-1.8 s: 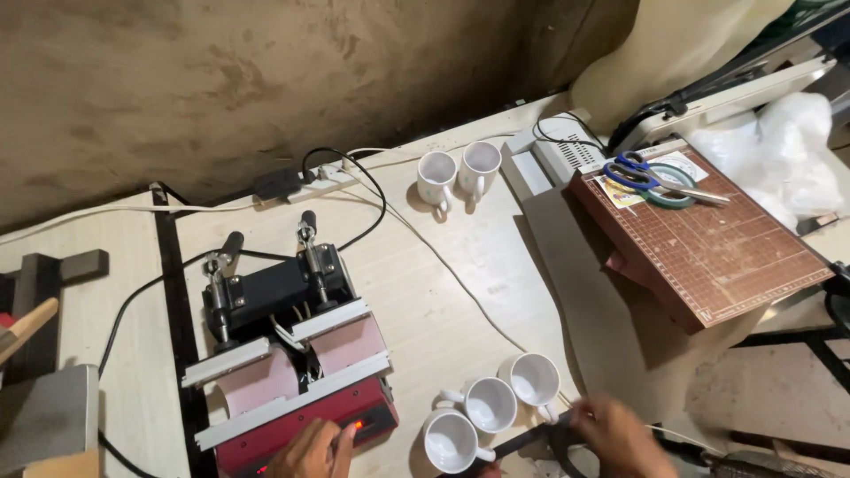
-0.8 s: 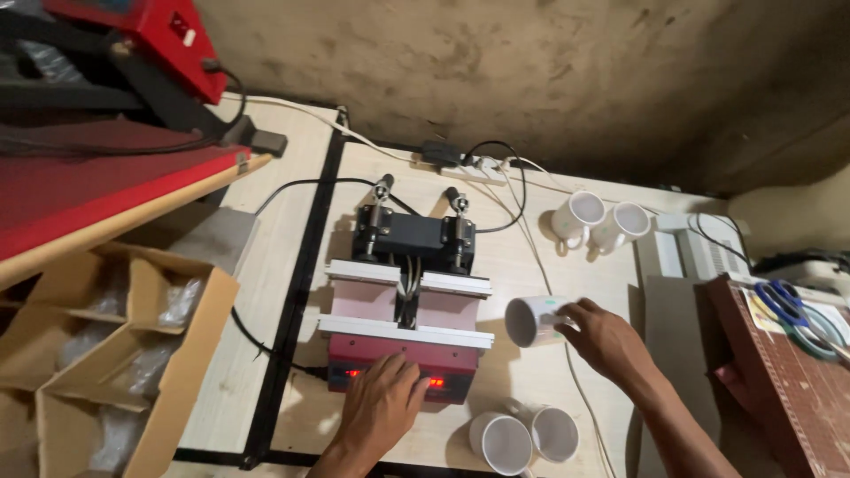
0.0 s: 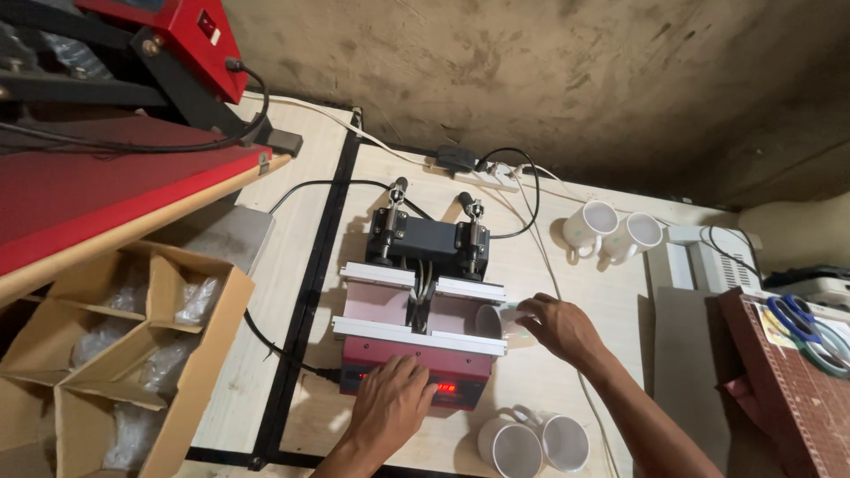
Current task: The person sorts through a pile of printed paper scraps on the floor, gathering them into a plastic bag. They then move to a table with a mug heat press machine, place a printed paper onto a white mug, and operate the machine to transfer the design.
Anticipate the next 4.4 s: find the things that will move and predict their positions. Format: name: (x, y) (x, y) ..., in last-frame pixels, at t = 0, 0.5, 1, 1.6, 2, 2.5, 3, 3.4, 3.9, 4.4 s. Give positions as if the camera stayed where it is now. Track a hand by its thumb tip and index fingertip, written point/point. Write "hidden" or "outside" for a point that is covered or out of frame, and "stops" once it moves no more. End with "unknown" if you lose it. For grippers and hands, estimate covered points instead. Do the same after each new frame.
white mug: (506, 323) (501, 323) (463, 313) (461, 317) (469, 324) stops
black mug press lever: (467, 203) (467, 203) (467, 203) (467, 203) (467, 203) (471, 181) (503, 165) (501, 209) (500, 236) (500, 236)
left hand: (433, 388)/(418, 384) (427, 391)/(412, 385) (420, 391)/(409, 382) (442, 378)/(430, 362) (444, 372)/(432, 361) (446, 369)/(434, 357) (449, 371)/(443, 354) (446, 370)/(445, 358) (453, 373)/(456, 359) (568, 407)/(578, 412)
right hand: (521, 319)/(523, 312) (514, 319)/(518, 313) (467, 315)/(468, 307) (469, 321)/(471, 311) (506, 214)/(500, 218) (497, 155)/(480, 177) (509, 109)/(500, 150) (493, 193)/(496, 215) (549, 297)/(556, 279) outside

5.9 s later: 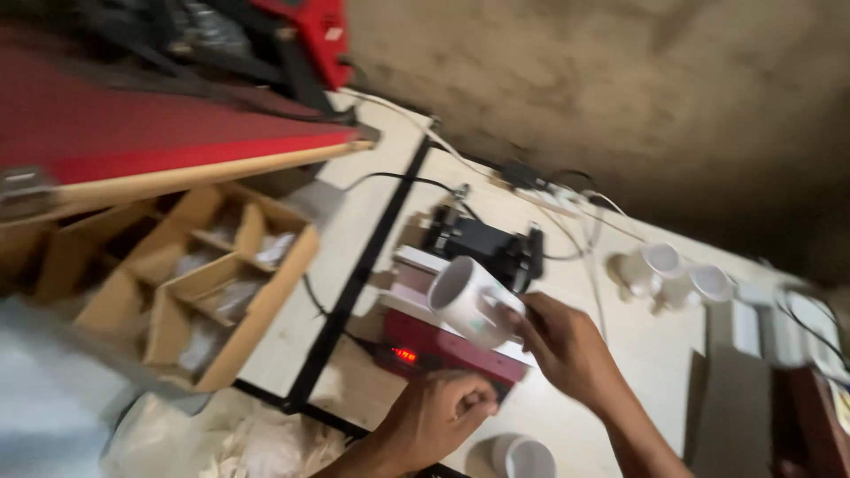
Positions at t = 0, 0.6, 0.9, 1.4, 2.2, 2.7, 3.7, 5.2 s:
white mug: (471, 301) (365, 252) (380, 265) (394, 280) (414, 291) (414, 293) (416, 306) (416, 306)
black mug press lever: (461, 194) (461, 194) (461, 194) (461, 194) (461, 194) (461, 194) (475, 146) (447, 231)
left hand: (494, 405)/(488, 396) (388, 372)/(373, 366) (392, 372)/(378, 367) (396, 372)/(387, 368) (400, 348)/(400, 336) (407, 336)/(403, 332) (418, 346)/(410, 341) (384, 404)/(387, 392)
right hand: (517, 319)/(515, 305) (355, 227)/(366, 239) (363, 237)/(375, 253) (374, 264)/(384, 262) (407, 280)/(417, 281) (406, 282)/(416, 282) (496, 120)/(474, 149) (463, 421)/(476, 394)

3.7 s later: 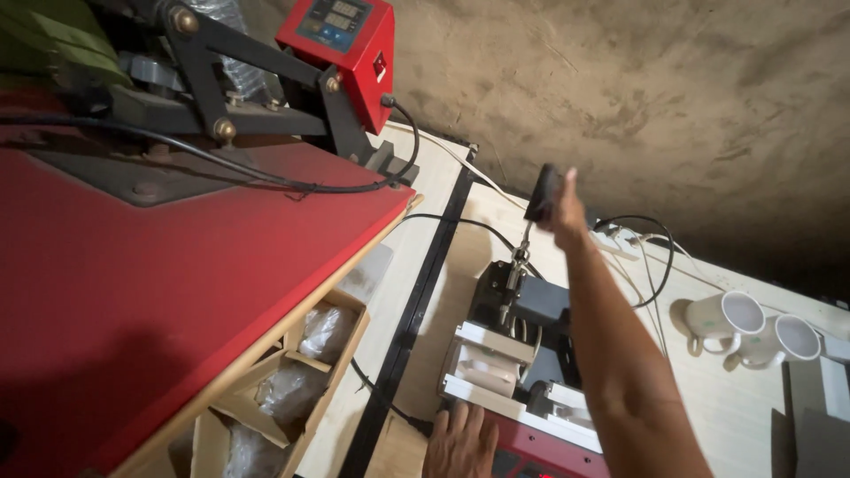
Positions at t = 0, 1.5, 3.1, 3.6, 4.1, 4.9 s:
white mug: outside outside outside (692, 416) (672, 340) (680, 340)
white mug with printed logo: (782, 341) (782, 341) (782, 341) (782, 341) (782, 341) (792, 361)
transfer paper with green tape: (762, 348) (762, 348) (762, 348) (762, 348) (762, 348) (777, 373)
black mug press lever: (542, 194) (524, 300) stops
left hand: (495, 444)/(483, 433) outside outside outside unknown
right hand: (575, 172)/(544, 200) outside outside (698, 454)/(694, 458) (678, 375)/(673, 375) (831, 469)/(821, 462)

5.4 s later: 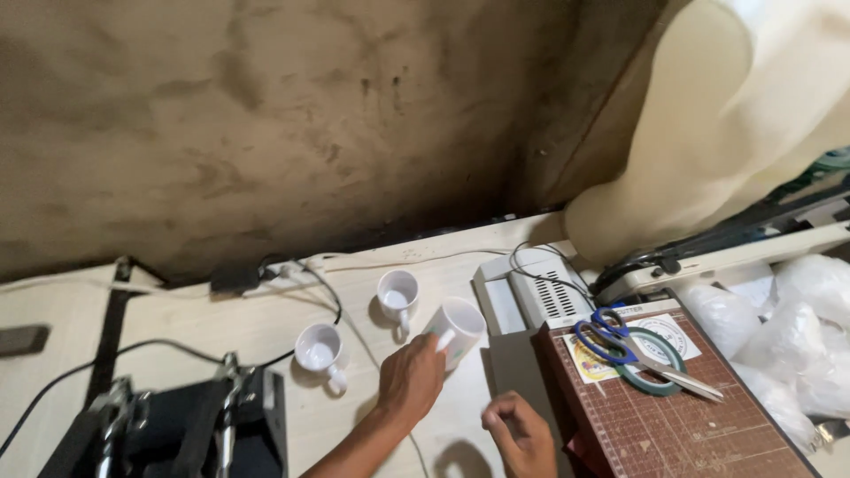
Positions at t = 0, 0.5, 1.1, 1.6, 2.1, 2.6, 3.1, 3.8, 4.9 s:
white mug with printed logo: (454, 329) (386, 459) outside outside outside outside outside outside outside
transfer paper with green tape: (453, 345) outside outside outside outside outside outside outside outside
left hand: (440, 350)/(432, 348) outside outside outside outside outside outside outside outside
right hand: (491, 411)/(491, 410) outside outside outside outside outside outside outside outside

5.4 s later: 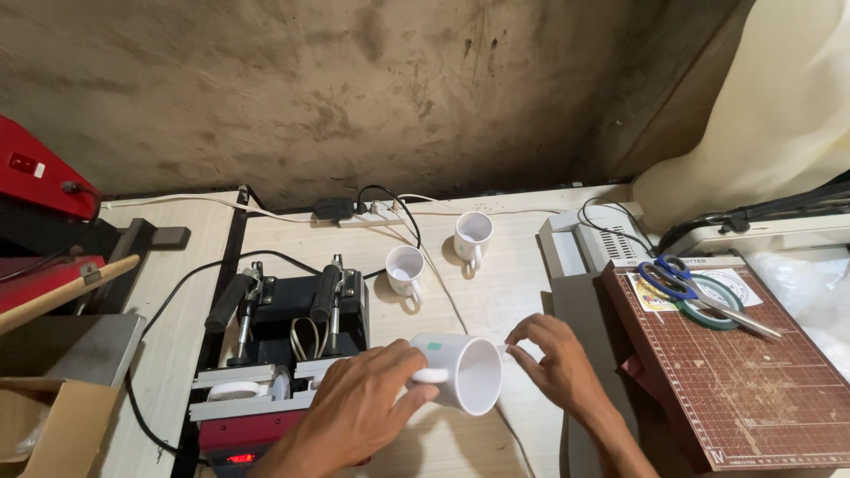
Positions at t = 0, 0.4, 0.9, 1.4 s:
transfer paper with green tape: (445, 355) (488, 346) (493, 326) (529, 305)
left hand: (429, 386)/(420, 375) (452, 422)/(431, 398) (450, 430)/(433, 407) (449, 435)/(431, 412)
right hand: (508, 352)/(514, 344) (510, 327)/(509, 319) (528, 300)/(534, 291) (568, 267)/(570, 266)

